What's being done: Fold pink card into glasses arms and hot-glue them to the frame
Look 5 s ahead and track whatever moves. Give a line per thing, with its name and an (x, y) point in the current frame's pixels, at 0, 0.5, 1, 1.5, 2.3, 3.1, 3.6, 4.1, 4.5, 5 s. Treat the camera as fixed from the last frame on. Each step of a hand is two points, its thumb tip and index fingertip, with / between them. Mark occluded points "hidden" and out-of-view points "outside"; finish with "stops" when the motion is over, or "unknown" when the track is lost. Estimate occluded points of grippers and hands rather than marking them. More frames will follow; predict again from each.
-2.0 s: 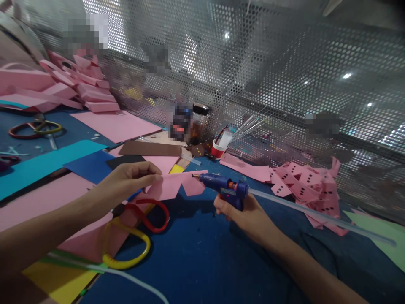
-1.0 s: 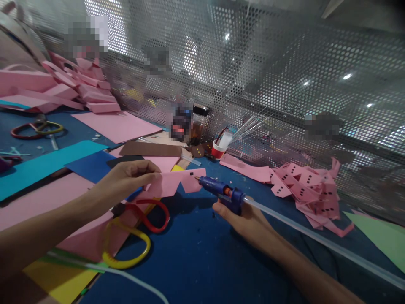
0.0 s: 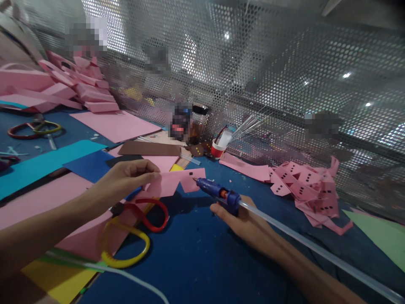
pink card glasses frame: (178, 180) (178, 180) (178, 180) (178, 180) (178, 180) (172, 170) (164, 164) (161, 161) stops
blue hot glue gun: (221, 195) (221, 196) (221, 195) (221, 196) (220, 197) (229, 184) (217, 177) stops
left hand: (161, 175)/(157, 178) (160, 175)/(157, 178) (161, 176)/(157, 179) (160, 176)/(157, 178) (161, 174)/(156, 178) (156, 167)/(153, 171) (149, 161)/(146, 163) unknown
right hand: (213, 205)/(226, 214) (213, 206)/(228, 214) (213, 206)/(228, 215) (213, 207)/(227, 215) (213, 207)/(224, 214) (215, 197)/(218, 203) (212, 187)/(218, 196) stops

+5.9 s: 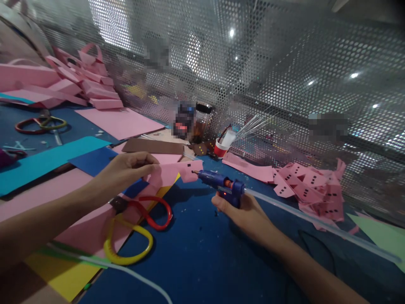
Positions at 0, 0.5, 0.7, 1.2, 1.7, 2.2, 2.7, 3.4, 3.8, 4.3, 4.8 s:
blue hot glue gun: (225, 185) (223, 187) (223, 187) (221, 189) (220, 190) (221, 190) (221, 189) (225, 187) (221, 190) stops
right hand: (212, 198)/(215, 202) (213, 198)/(215, 202) (212, 199)/(216, 203) (213, 200)/(220, 207) (211, 202)/(219, 209) (211, 201)/(220, 210) (211, 201)/(220, 209) (214, 198)/(221, 206) (211, 201)/(222, 209) stops

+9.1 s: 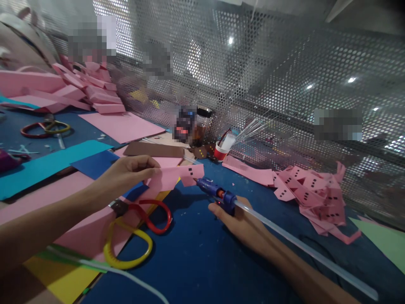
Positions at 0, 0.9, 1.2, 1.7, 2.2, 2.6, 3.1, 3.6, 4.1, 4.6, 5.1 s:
pink card glasses frame: (177, 176) (167, 163) (166, 164) (167, 165) (168, 166) (168, 166) (169, 166) (169, 166) (173, 172) (179, 178) (180, 179)
blue hot glue gun: (219, 194) (229, 182) (234, 187) (235, 188) (233, 189) (232, 190) (231, 189) (233, 188) (234, 191) (229, 197) (227, 200)
left hand: (161, 170)/(159, 174) (152, 160)/(147, 162) (151, 161)/(147, 162) (153, 163)/(148, 165) (153, 164)/(149, 165) (152, 164)/(148, 166) (154, 164)/(149, 166) (155, 164)/(150, 166) (158, 168)/(154, 171) (164, 173)/(160, 177) (164, 174)/(160, 177)
right hand: (211, 205)/(222, 214) (221, 190)/(226, 204) (225, 196)/(231, 207) (228, 199)/(235, 210) (227, 199)/(235, 210) (226, 199)/(234, 210) (226, 199)/(233, 209) (227, 198)/(233, 209) (221, 203)/(224, 208) (218, 207)/(221, 212) (216, 208)/(224, 220)

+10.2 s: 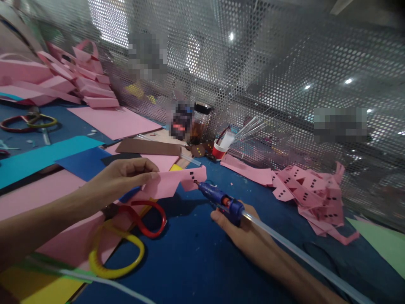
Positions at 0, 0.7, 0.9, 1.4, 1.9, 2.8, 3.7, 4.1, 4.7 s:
pink card glasses frame: (178, 180) (195, 196) (202, 195) (184, 185) (180, 180) (181, 180) (194, 201) (188, 201) (177, 184)
blue hot glue gun: (224, 202) (247, 184) (252, 181) (241, 190) (228, 201) (228, 202) (244, 191) (237, 192) (225, 209)
left hand: (160, 175)/(156, 178) (177, 188)/(169, 193) (186, 189)/(181, 192) (184, 183)/(179, 190) (179, 178)/(173, 185) (178, 181)/(175, 185) (187, 196)/(183, 201) (189, 198)/(184, 200) (182, 185)/(176, 188)
right hand: (214, 211)/(222, 224) (230, 190)/(228, 194) (232, 189)/(233, 193) (225, 196)/(225, 199) (215, 209)/(217, 212) (215, 209)/(216, 215) (220, 199)/(225, 200) (217, 199)/(219, 204) (212, 215)/(216, 226)

